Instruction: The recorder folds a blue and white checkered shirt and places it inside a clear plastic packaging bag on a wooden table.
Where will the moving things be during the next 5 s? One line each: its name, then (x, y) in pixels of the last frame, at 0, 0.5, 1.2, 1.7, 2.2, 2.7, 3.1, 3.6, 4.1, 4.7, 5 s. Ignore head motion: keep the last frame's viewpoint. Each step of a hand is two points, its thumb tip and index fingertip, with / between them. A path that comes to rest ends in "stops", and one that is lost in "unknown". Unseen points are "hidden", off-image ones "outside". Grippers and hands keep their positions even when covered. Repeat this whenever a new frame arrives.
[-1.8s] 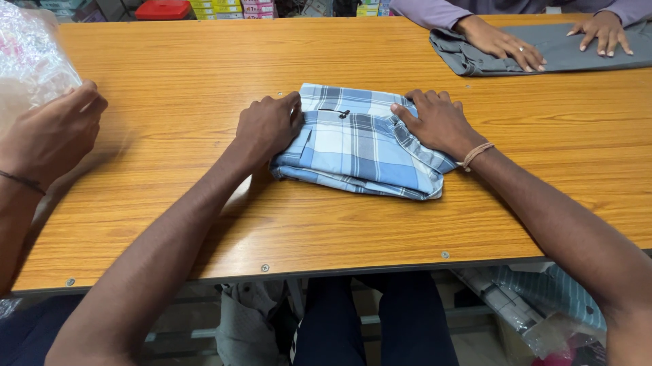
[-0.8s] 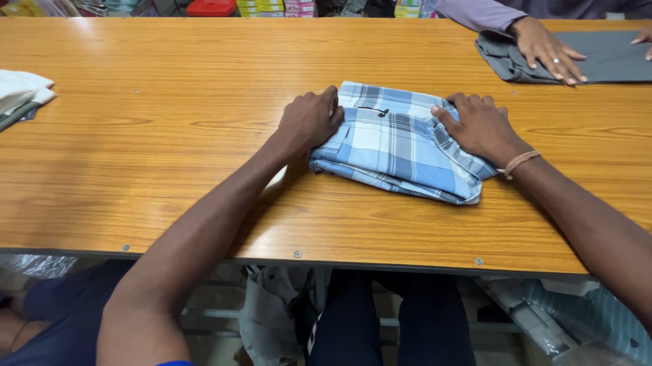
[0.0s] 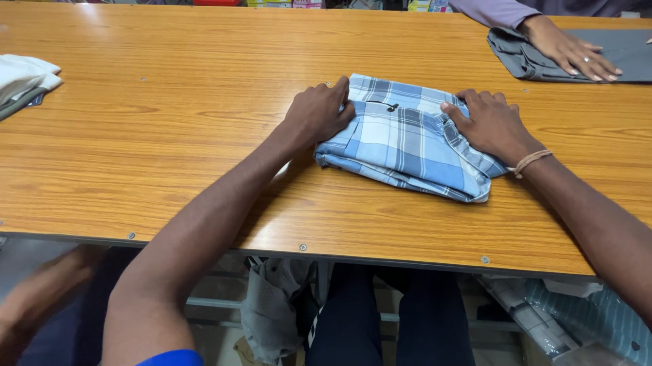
left hand: (353, 105)/(341, 98) (365, 103)/(339, 109) (373, 111)/(353, 112) stops

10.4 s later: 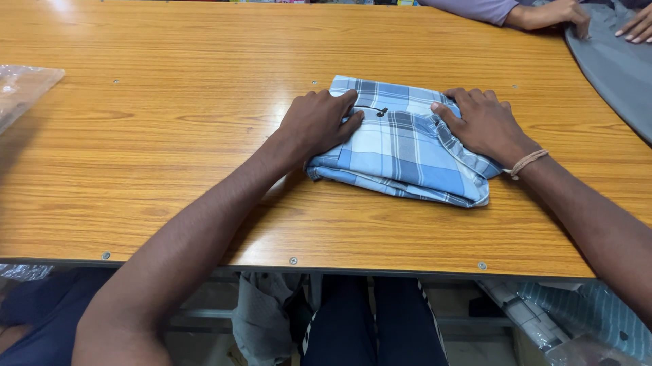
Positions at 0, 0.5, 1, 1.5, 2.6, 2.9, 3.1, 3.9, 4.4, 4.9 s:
blue and white checkered shirt: (399, 142) (399, 142) (400, 143) (397, 146) (387, 153) (389, 156) (388, 156) (402, 169) stops
left hand: (361, 115)/(347, 110) (362, 116)/(347, 109) (363, 115)/(347, 110) (359, 115)/(334, 111) (333, 100)/(314, 103) (331, 102)/(324, 102) (339, 94)/(331, 90) (356, 108)/(351, 87) (381, 120)/(378, 86) (383, 150)/(381, 106)
right hand: (434, 108)/(451, 98) (435, 109)/(451, 100) (436, 109)/(452, 99) (433, 112)/(459, 105) (424, 117)/(417, 83) (414, 133)/(409, 125) (414, 135)/(411, 128) (416, 130)/(412, 113) (415, 139)/(402, 106) (420, 134)/(389, 114)

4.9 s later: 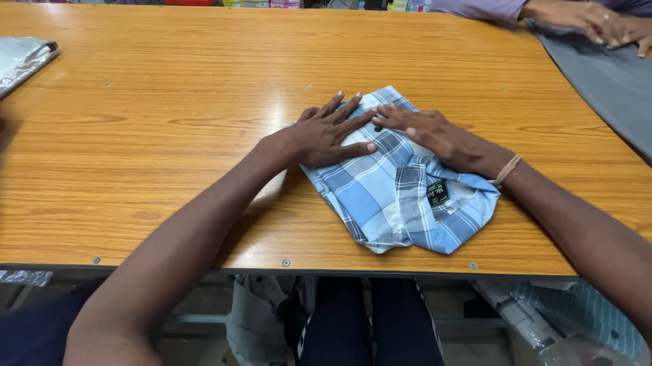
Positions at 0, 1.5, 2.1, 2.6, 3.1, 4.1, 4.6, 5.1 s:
blue and white checkered shirt: (393, 171) (388, 168) (398, 159) (404, 87) (387, 128) (376, 151) stops
left hand: (372, 152)/(371, 109) (348, 229)/(405, 153) (354, 176)/(388, 158) (316, 50)/(325, 68) (322, 77)/(311, 78) (349, 132)/(341, 115) (346, 127)/(340, 102) (347, 128)/(339, 103)
right hand: (407, 136)/(378, 116) (421, 126)/(425, 101) (434, 120)/(433, 103) (469, 97)/(465, 90) (437, 97)/(443, 72) outside (405, 255)/(402, 241) (412, 249)/(420, 232)

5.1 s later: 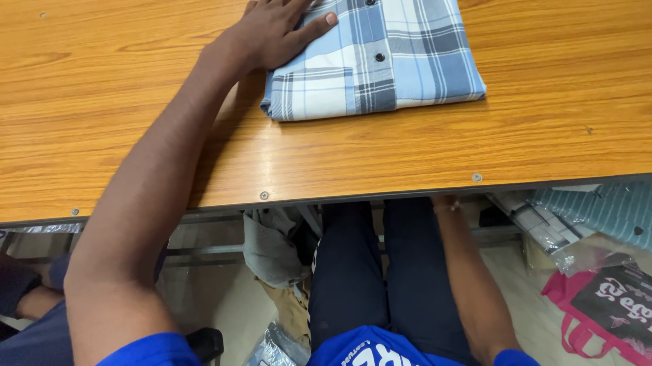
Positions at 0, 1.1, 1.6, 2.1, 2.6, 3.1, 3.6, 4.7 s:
blue and white checkered shirt: (372, 47) (359, 37) (372, 35) (367, 25) stops
clear plastic packaging bag: hidden (440, 285) (431, 258) (421, 79) outside outside outside outside
left hand: (329, 24)/outside (318, 16)/outside (337, 23)/outside outside (350, 113)/(392, 26) outside outside (298, 29)/outside
right hand: (421, 169)/(429, 150) outside (611, 318)/(565, 293) outside outside outside (394, 3)/outside outside

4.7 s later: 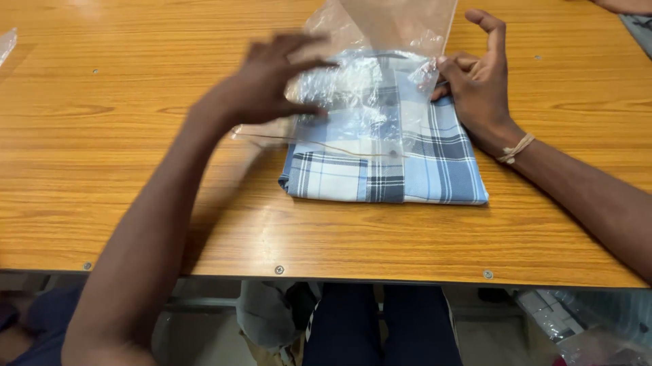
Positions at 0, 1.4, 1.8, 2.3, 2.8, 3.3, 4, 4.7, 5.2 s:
blue and white checkered shirt: (385, 132) (437, 199) (436, 200) (437, 201) (422, 159) (402, 131) (384, 165) (401, 176) (403, 174)
clear plastic packaging bag: (362, 76) (271, 65) (270, 63) (279, 64) (269, 67) (254, 76) (287, 63) (278, 80) (278, 78)
left hand: (323, 118)/(337, 69) (278, 94)/(265, 84) (299, 98)/(276, 79) (294, 90)/(289, 86) (308, 87)/(295, 93) (285, 51)/(277, 67) (329, 73)/(332, 57) (366, 113)/(373, 73) (357, 120)/(389, 99)
right hand: (440, 59)/(468, 20) (407, 108)/(428, 110) (395, 144)/(413, 112) (392, 162)/(422, 151) (430, 100)/(435, 95) (439, 70)/(441, 64) (404, 111)/(404, 85) (409, 117)/(413, 102) (414, 114)/(423, 94)

